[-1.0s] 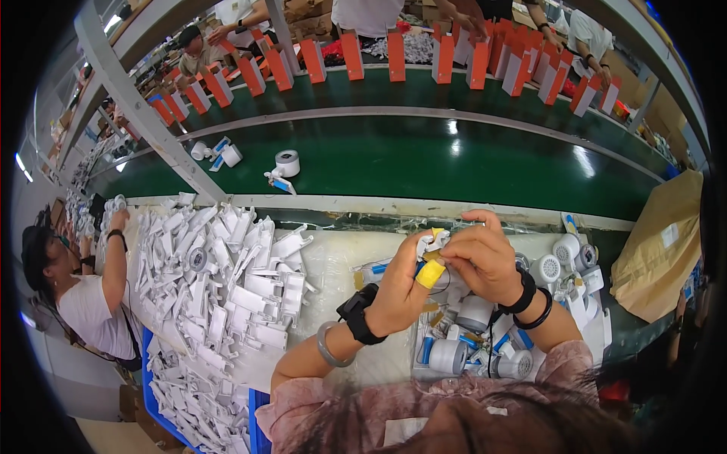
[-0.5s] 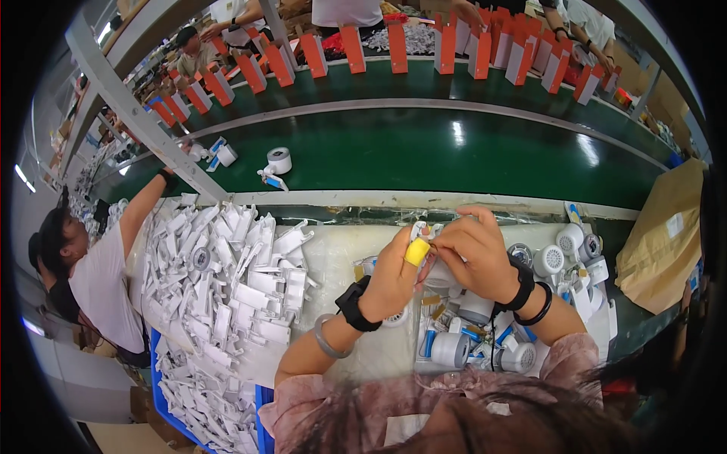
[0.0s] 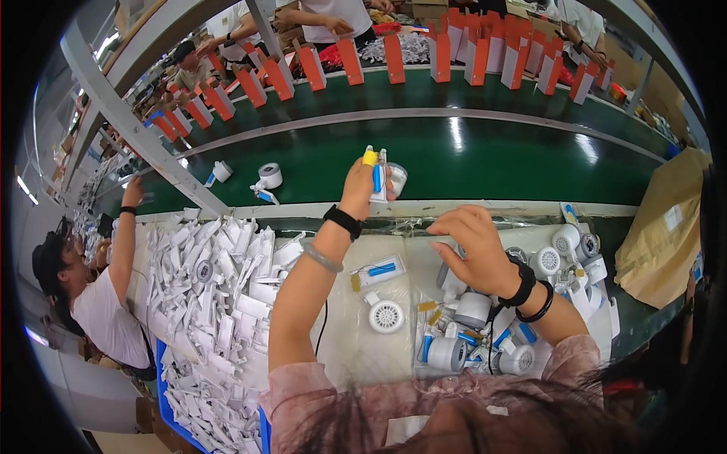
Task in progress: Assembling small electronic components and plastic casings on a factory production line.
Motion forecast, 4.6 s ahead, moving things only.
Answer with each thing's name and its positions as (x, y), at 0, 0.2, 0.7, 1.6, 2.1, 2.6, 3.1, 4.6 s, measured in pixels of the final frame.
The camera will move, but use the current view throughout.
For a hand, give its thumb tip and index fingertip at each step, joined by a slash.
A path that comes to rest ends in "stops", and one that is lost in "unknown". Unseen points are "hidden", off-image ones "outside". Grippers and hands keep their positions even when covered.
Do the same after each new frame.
white mini fan assembly with blue battery: (385, 178) (365, 160) (285, 176) stops
white mini fan assembly with blue battery: (383, 295) (383, 295) (381, 303) (389, 326) (394, 325) (398, 326) (399, 324) (392, 318)
left hand: (372, 155)/(383, 159) (354, 172)/(340, 162) (322, 238)/(324, 223) (408, 277)/(416, 262) (412, 279)/(413, 254) (420, 283)/(422, 255) (426, 284)/(432, 258) (375, 249)/(397, 236)
right hand: (441, 247)/(435, 232) (431, 255)/(424, 244) (367, 282)/(361, 274) (375, 335)/(371, 316) (380, 333)/(368, 320) (381, 339)/(365, 311) (392, 323)/(370, 298) (378, 290)/(381, 294)

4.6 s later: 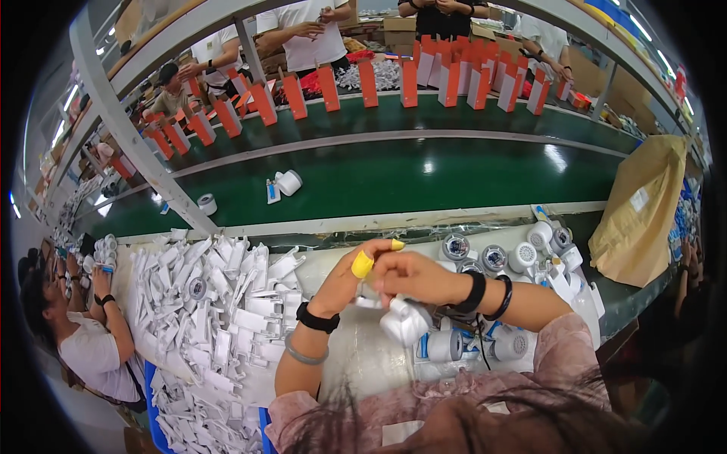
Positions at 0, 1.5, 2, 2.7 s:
white mini fan assembly with blue battery: (394, 312) (393, 262) (398, 265) (403, 269)
left hand: (371, 253)/(389, 242) (383, 255)/(388, 237) (392, 276)/(397, 243) (398, 284)/(401, 249)
right hand: (377, 291)/(380, 295) (419, 254)/(419, 246) (417, 267)/(415, 259) (418, 273)/(415, 266)

